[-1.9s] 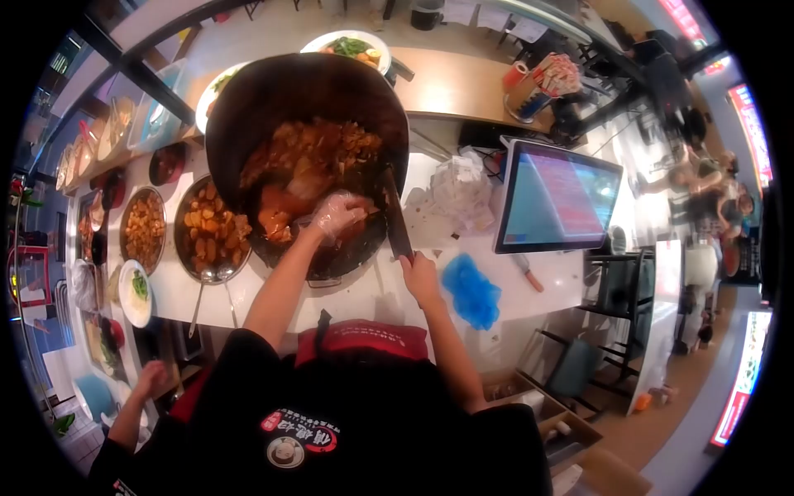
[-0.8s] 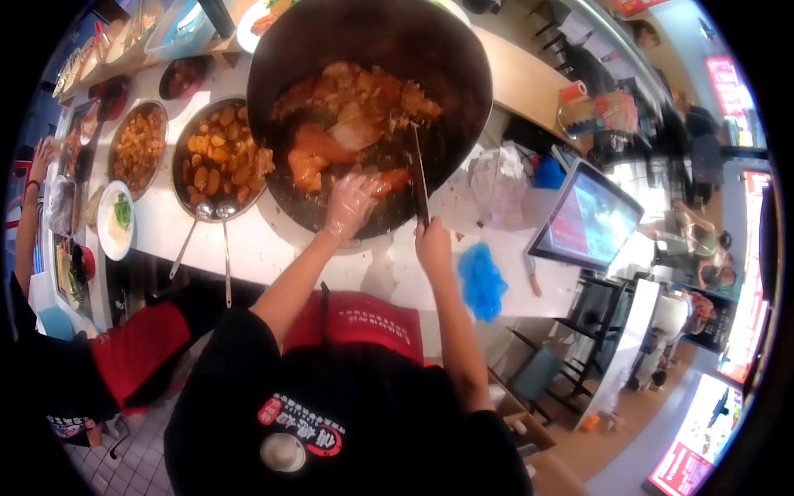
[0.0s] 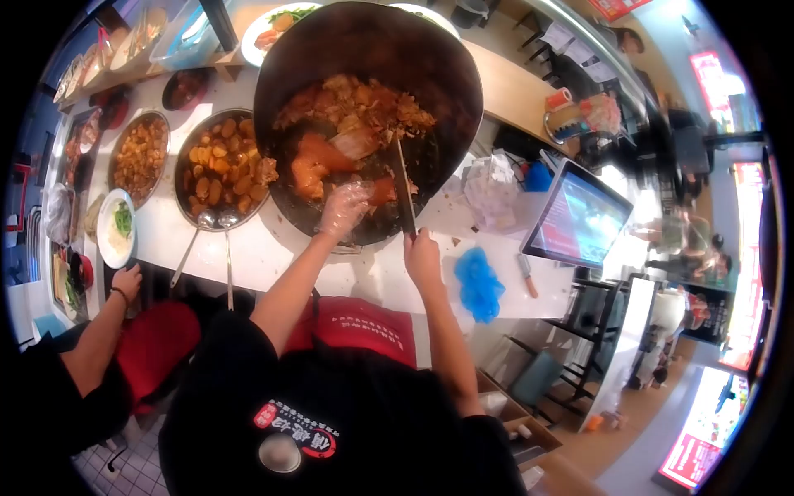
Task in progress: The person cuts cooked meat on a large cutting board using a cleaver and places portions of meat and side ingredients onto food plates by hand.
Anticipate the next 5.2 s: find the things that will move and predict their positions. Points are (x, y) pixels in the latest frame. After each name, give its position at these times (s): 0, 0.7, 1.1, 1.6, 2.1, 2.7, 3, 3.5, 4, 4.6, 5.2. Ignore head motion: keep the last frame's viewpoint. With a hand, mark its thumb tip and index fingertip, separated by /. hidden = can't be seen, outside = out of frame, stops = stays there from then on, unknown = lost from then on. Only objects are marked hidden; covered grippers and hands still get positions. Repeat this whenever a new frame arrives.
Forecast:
steel cleaver with wooden handle: (403, 192) (394, 202) (387, 204) (386, 206) (427, 210) (442, 219) (447, 216) (429, 212) (410, 194) (385, 204) (419, 221)
small portion of skin-on braised pork: (381, 191) (380, 194) (395, 190) (395, 190) (395, 190) (406, 188) (407, 190) (394, 190) (380, 190) (364, 195) (381, 196)
left hand: (365, 203)/(367, 195) (355, 208)/(359, 191) (356, 208)/(362, 191) (338, 167)/(340, 161) (321, 136)/(324, 119) (388, 225)/(412, 176) (407, 205)/(420, 194) (389, 181)/(382, 177) (360, 195)/(366, 184) (349, 198)/(356, 185) (383, 207)/(370, 182)
right hand: (407, 235)/(415, 239) (395, 243)/(406, 247) (390, 247)/(398, 251) (389, 247)/(398, 252) (422, 258)/(427, 264) (440, 265)/(443, 275) (447, 265)/(450, 273) (429, 248)/(433, 254) (409, 238)/(417, 244) (386, 247)/(395, 253) (413, 264)/(415, 273)

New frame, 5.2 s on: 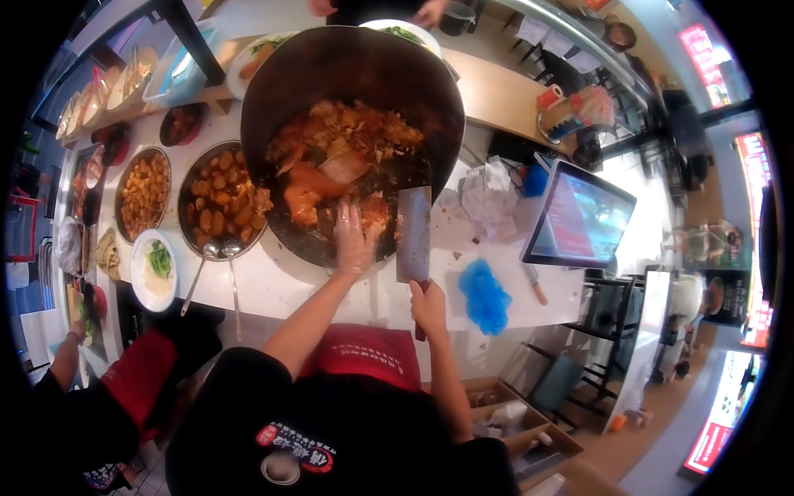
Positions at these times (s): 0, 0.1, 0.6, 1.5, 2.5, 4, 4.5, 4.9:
steel cleaver with wooden handle: (413, 239) (422, 238) (432, 219) (411, 243) (170, 279) (412, 239) (404, 228) (405, 229)
small portion of skin-on braised pork: (373, 217) (380, 213) (387, 182) (398, 202) (146, 287) (153, 279) stops
large glossy pork hock piece: (306, 191) (306, 191) (306, 191) (306, 191) (306, 191) (313, 183) (315, 176) (313, 194)
left hand: (375, 228)/(361, 204) (387, 220)/(367, 197) (396, 183)/(394, 172) (409, 217)/(407, 204) (132, 278)/(128, 275) (303, 198)/(294, 160) (330, 192)/(306, 181) (272, 199)/(262, 180)
right hand: (410, 283)/(413, 291) (421, 282)/(424, 290) (438, 265)/(444, 269) (404, 276)/(410, 289) (189, 296)/(196, 300) (418, 286)/(425, 296) (413, 272)/(420, 283) (412, 272)/(418, 284)

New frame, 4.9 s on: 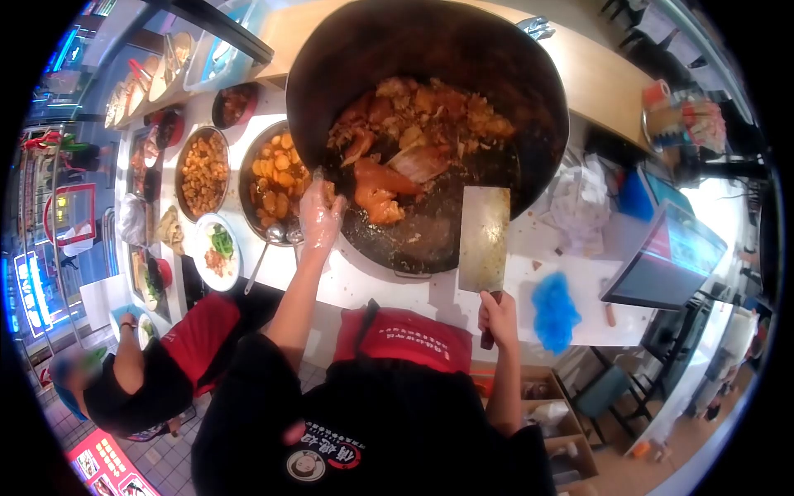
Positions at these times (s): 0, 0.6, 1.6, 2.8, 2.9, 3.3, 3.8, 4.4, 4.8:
steel cleaver with wooden handle: (484, 242) (471, 238) (455, 255) (474, 237) stops
pork bone scrap: (329, 195) (287, 262) (367, 432) hidden hidden hidden hidden hidden hidden
left hand: (335, 197)/(322, 177) (280, 266)/(282, 253) (355, 438)/(356, 433) (426, 177)/(416, 158) (433, 168)/(420, 153) (426, 160)/(417, 151) (409, 151)/(399, 144) (420, 166)/(411, 154) (405, 149)/(395, 143)
right hand: (483, 293)/(487, 307) (474, 284)/(479, 297) (460, 258)/(469, 275) (472, 283)/(474, 292) (469, 281)/(470, 290) stops

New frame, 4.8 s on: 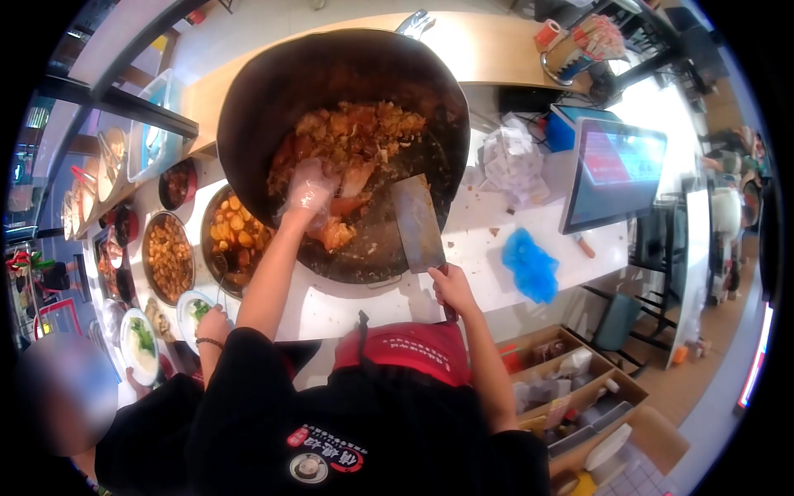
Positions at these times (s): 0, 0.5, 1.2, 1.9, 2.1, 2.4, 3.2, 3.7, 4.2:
steel cleaver with wooden handle: (418, 227) (418, 226) (417, 228) (424, 224) (434, 221) (435, 212) (422, 208) (414, 216) (410, 222)
small lean piece of pork: hidden hidden hidden (364, 187) (389, 203) (407, 216) (402, 214) (396, 220) (399, 224)
left hand: (333, 171)/(324, 170) (332, 163)/(326, 157) (345, 180)/(334, 171) (372, 191)/(371, 186) (399, 213)/(393, 199) (403, 232)/(406, 210) (395, 231)/(392, 229) (390, 235)/(389, 234) (389, 236)/(388, 236)
right hand: (431, 270)/(435, 278) (431, 269)/(436, 279) (426, 272)/(431, 280) (433, 269)/(436, 278) (441, 265)/(446, 273) (451, 255)/(460, 255) (439, 253)/(449, 252) (435, 260)/(446, 261) (430, 264)/(442, 263)

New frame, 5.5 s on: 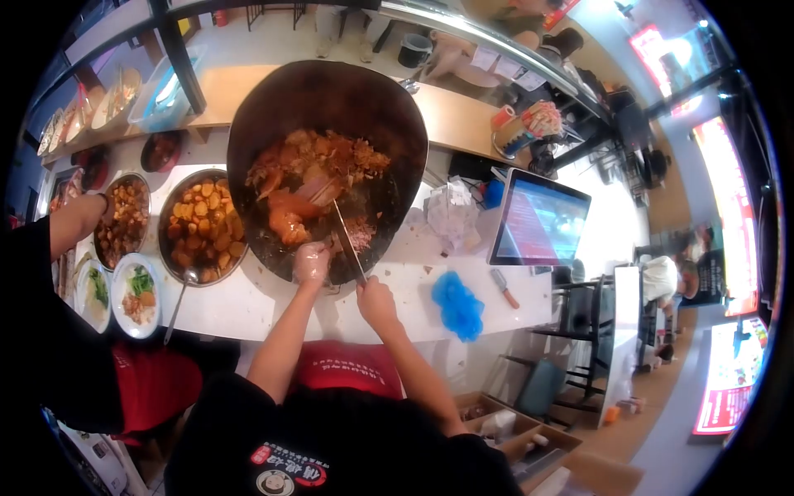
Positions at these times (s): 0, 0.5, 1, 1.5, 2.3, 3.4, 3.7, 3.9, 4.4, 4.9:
steel cleaver with wooden handle: (349, 243) (352, 254) (398, 248) (386, 252) (358, 267) (163, 287) (179, 283) (187, 283) (233, 273) (365, 267)
small lean piece of pork: (356, 234) (356, 234) (366, 225) (330, 226) (346, 241) (123, 307) (127, 301) (128, 301) stops
left hand: (325, 249)/(324, 247) (315, 251)/(312, 244) (371, 236)/(375, 221) (349, 235)/(338, 227) (353, 242)/(350, 229) (116, 289)/(115, 283) (130, 298)/(126, 288) (130, 304)/(129, 299) (130, 316)/(131, 315) (134, 296)/(130, 290)
right hand: (357, 290)/(368, 294) (363, 297)/(372, 300) (405, 292)/(411, 297) (390, 292)/(395, 301) (365, 308)/(372, 318) (194, 307)/(203, 313) (214, 311)/(223, 314) (224, 312)/(232, 315) (268, 315)/(277, 320) (379, 298)/(377, 315)

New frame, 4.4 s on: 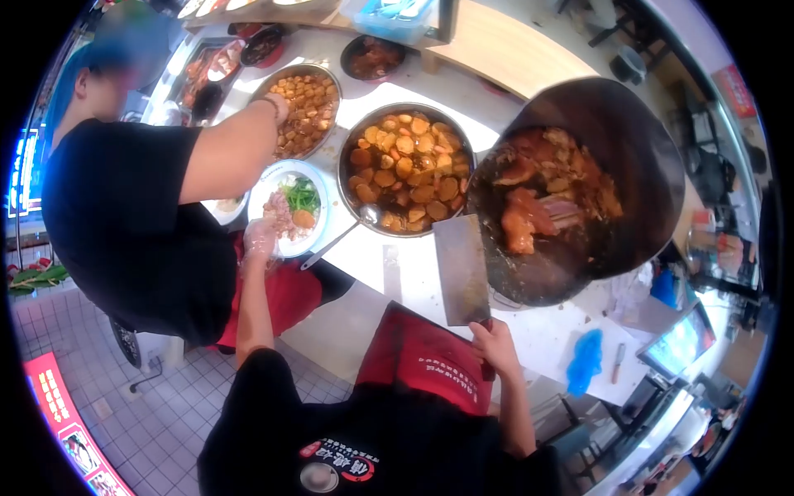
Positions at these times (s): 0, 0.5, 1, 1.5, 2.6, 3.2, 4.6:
steel cleaver with wooden handle: (462, 273) (563, 309) (579, 265) stops
large glossy pork hock piece: (525, 218) (525, 218) (525, 218) (525, 218) (521, 177) (524, 184) (524, 184)
left hand: (269, 227)/(270, 225) (298, 226)/(291, 212) (409, 256)/(371, 228) (532, 276)/(513, 217) (558, 230)/(569, 209) (539, 275)/(547, 251) (525, 276)/(534, 249)
right hand: (472, 325)/(479, 336) (553, 338)/(542, 351) (586, 292)/(564, 302) (589, 320)/(582, 316) outside outside (521, 464)/(518, 461)

